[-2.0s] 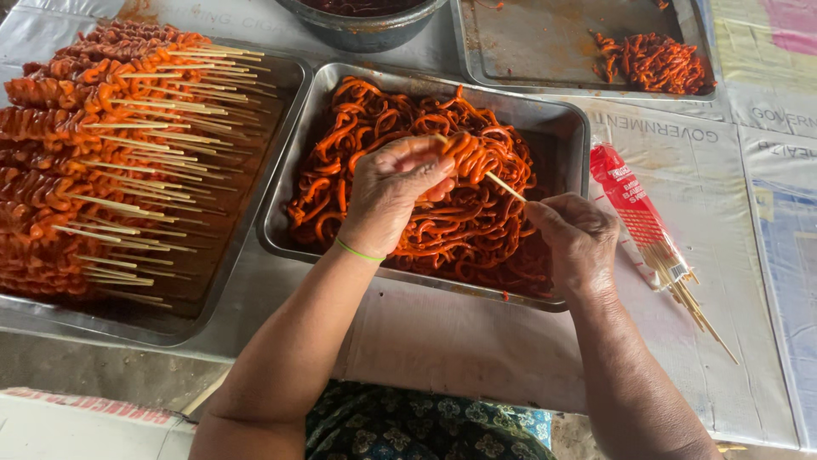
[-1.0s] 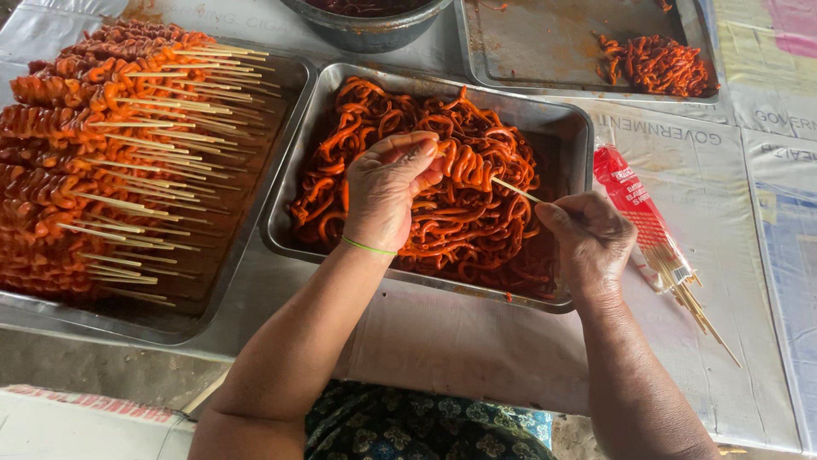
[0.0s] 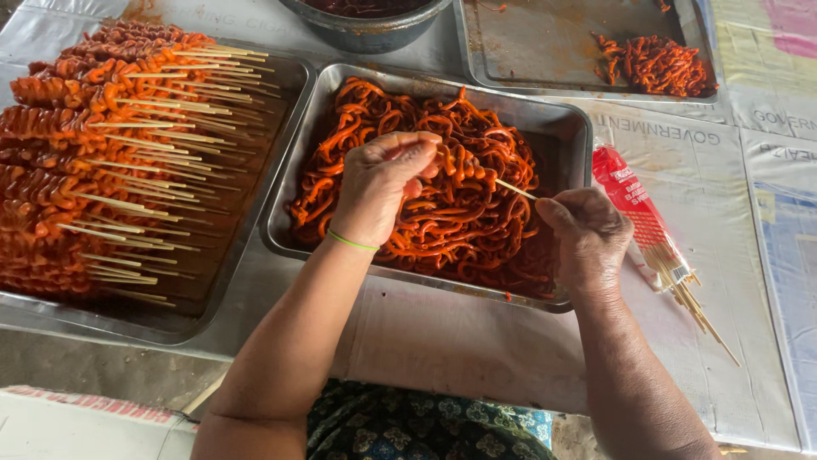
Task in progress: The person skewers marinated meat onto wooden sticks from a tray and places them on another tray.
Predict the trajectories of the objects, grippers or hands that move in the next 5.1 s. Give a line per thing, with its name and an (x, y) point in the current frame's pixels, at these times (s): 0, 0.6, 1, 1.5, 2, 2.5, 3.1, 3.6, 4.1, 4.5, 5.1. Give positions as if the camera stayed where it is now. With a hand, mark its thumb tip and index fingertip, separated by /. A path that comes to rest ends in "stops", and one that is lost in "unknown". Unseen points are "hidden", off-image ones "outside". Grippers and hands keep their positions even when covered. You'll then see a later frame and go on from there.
wooden skewer with coiled marinated meat: (486, 176) (484, 174) (481, 174) (460, 181) (458, 184) (478, 196) (482, 198) (502, 169) (607, 123) (601, 128) (561, 142)
long strand of orange marinated meat: hidden hidden hidden hidden hidden hidden hidden hidden hidden (423, 156) (399, 159)
left hand: (426, 147)/(433, 141) (429, 150)/(431, 140) (435, 153)/(437, 143) (450, 164)/(446, 134) (428, 146)/(444, 140) (469, 182)/(482, 172) (494, 214)/(497, 198) (482, 183)/(480, 166) (450, 232)/(453, 232) (450, 102)/(452, 107) (410, 69)/(421, 68)
right hand: (543, 205)/(553, 203) (541, 205)/(555, 206) (534, 207)/(541, 201) (505, 226)/(509, 226) (503, 227)/(504, 229) (503, 226)/(504, 229) (510, 225)/(508, 228) (542, 204)/(536, 203) (608, 164)/(610, 172) (603, 172)/(607, 179) (575, 186)/(578, 184)

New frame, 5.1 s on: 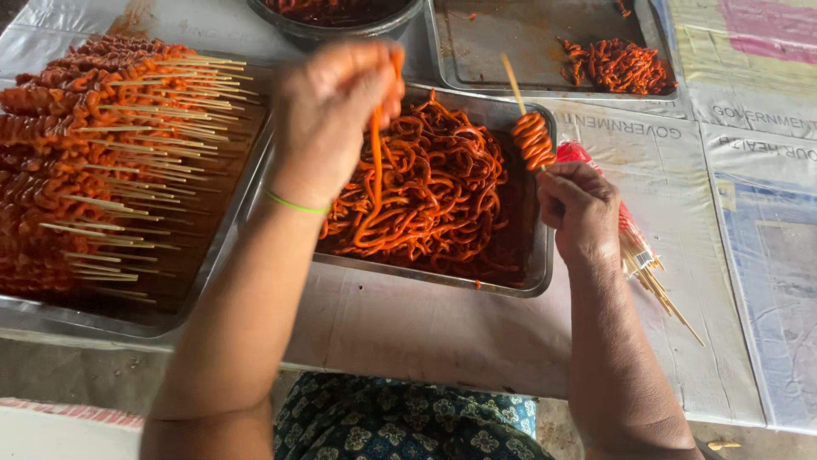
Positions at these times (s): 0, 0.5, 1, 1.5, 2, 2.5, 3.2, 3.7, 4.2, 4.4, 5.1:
wooden skewer with coiled marinated meat: (532, 138) (477, 178) (475, 178) (477, 179) (476, 179) (479, 176) (475, 180) (485, 172) (478, 179) (477, 178) (489, 168)
long strand of orange marinated meat: (377, 147) (399, 169) (395, 163) (396, 164) (409, 179) (399, 164) (415, 149) (434, 146) (425, 153) (425, 153) (444, 136)
left hand: (384, 64)/(395, 64) (405, 132)/(411, 128) (401, 125)/(404, 120) (406, 129)/(411, 128) (427, 146)/(434, 145) (404, 130)/(413, 127) (407, 135)/(412, 128) (414, 149)/(420, 145) (405, 133)/(410, 132) (406, 132)/(411, 130) (418, 144)/(426, 140)
right hand: (547, 178)/(550, 176) (514, 204)/(507, 204) (512, 204)/(508, 202) (513, 205)/(508, 202) (513, 204)/(508, 200) (517, 203)/(519, 196) (509, 206)/(509, 201) (517, 199)/(521, 194) (515, 201)/(520, 198) (514, 200)/(520, 198) (519, 196)/(517, 187)

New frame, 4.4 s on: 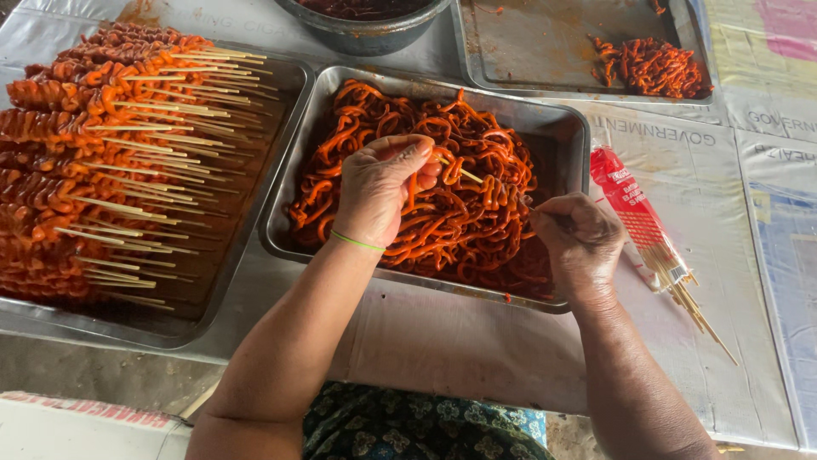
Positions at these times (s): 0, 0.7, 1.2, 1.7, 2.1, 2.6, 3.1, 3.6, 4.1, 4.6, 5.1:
wooden skewer with coiled marinated meat: (497, 192) (509, 180) (497, 191) (493, 191) (501, 183) (498, 194) (493, 192) (496, 188) (498, 193) (490, 196) (505, 183)
long strand of orange marinated meat: (443, 167) (464, 149) (447, 164) (448, 160) (460, 153) (450, 166) (447, 166) (455, 151) (446, 166) (438, 163) (405, 169)
left hand: (423, 145)/(428, 142) (436, 158)/(444, 153) (422, 145)/(427, 138) (434, 154)/(437, 144) (437, 161)/(445, 152) (426, 147)/(429, 144) (436, 153)/(439, 147) (433, 156)/(440, 150) (425, 149)/(430, 142) (453, 173)/(447, 139) (425, 178)/(417, 150)
right hand: (536, 217)/(542, 215) (541, 212)/(539, 201) (532, 218)/(537, 212) (527, 218)/(535, 215) (536, 215)/(534, 209) (537, 216)/(540, 212) (529, 214)/(537, 216) (525, 216)/(525, 216) (531, 215)/(539, 213) (525, 218)/(529, 213) (537, 208)/(538, 206)

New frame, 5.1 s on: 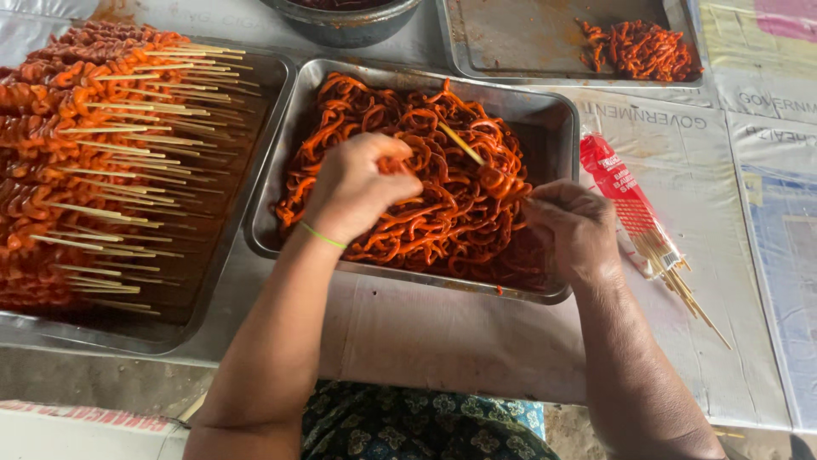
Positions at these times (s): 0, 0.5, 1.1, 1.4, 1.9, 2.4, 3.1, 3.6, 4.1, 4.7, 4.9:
wooden skewer with coiled marinated meat: (497, 178) (474, 188) (463, 189) (454, 187) (443, 184) (420, 174) (427, 167) (445, 167) (448, 170) (465, 164) (469, 163)
left hand: (415, 174)/(407, 146) (491, 222)/(490, 191) (495, 212)/(491, 203) (483, 208)/(480, 197) (461, 196)/(452, 193) (430, 173)/(420, 169) (394, 148)/(389, 137) (398, 142)/(402, 122) (427, 154)/(434, 146) (414, 162)/(429, 160) (417, 163)/(427, 156)
right hand: (530, 202)/(530, 201) (510, 221)/(510, 215) (498, 226)/(494, 225) (493, 228)/(488, 229) (493, 235)/(489, 234) (496, 236)/(494, 237) (513, 223)/(508, 223) (522, 219)/(520, 218) (516, 220)/(513, 221) (525, 217)/(517, 215) (528, 214)/(523, 210)

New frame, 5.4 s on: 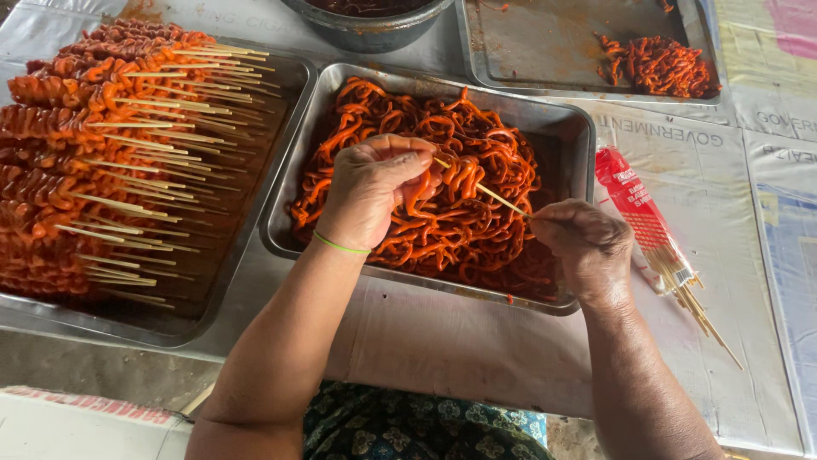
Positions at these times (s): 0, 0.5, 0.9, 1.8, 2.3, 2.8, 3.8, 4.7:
wooden skewer with coiled marinated meat: (472, 183) (476, 180) (475, 181) (469, 177) (478, 184) (482, 188) (496, 184) (496, 181)
left hand: (423, 153)/(427, 147) (429, 156)/(432, 144) (429, 158)/(428, 144) (441, 158)/(452, 146) (465, 176)/(472, 162) (463, 179)/(470, 186) (440, 159)/(444, 151) (441, 161)/(445, 154)
right hand: (538, 227)/(539, 218) (544, 226)/(545, 219) (543, 226)/(544, 218) (528, 226)/(530, 221) (526, 227)/(529, 220) (528, 225)/(524, 222) (556, 217)/(559, 209) (554, 218)/(556, 211)

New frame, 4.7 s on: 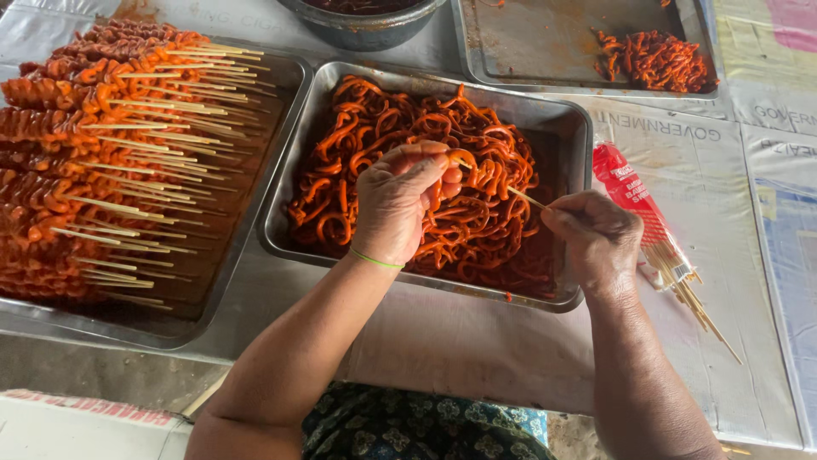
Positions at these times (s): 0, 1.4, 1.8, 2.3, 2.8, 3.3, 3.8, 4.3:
left hand: (436, 159)/(440, 152) (435, 156)/(443, 151) (435, 158)/(441, 151) (446, 168)/(447, 159) (446, 170)/(454, 163) (435, 158)/(441, 150) (434, 158)/(438, 148) (444, 164)/(445, 157)
right hand: (550, 215)/(552, 208) (556, 211)/(565, 203) (564, 208)/(572, 203) (537, 218)/(546, 211) (545, 210)/(549, 202) (551, 214)/(559, 205) (557, 210)/(562, 204) (531, 216)/(541, 209)

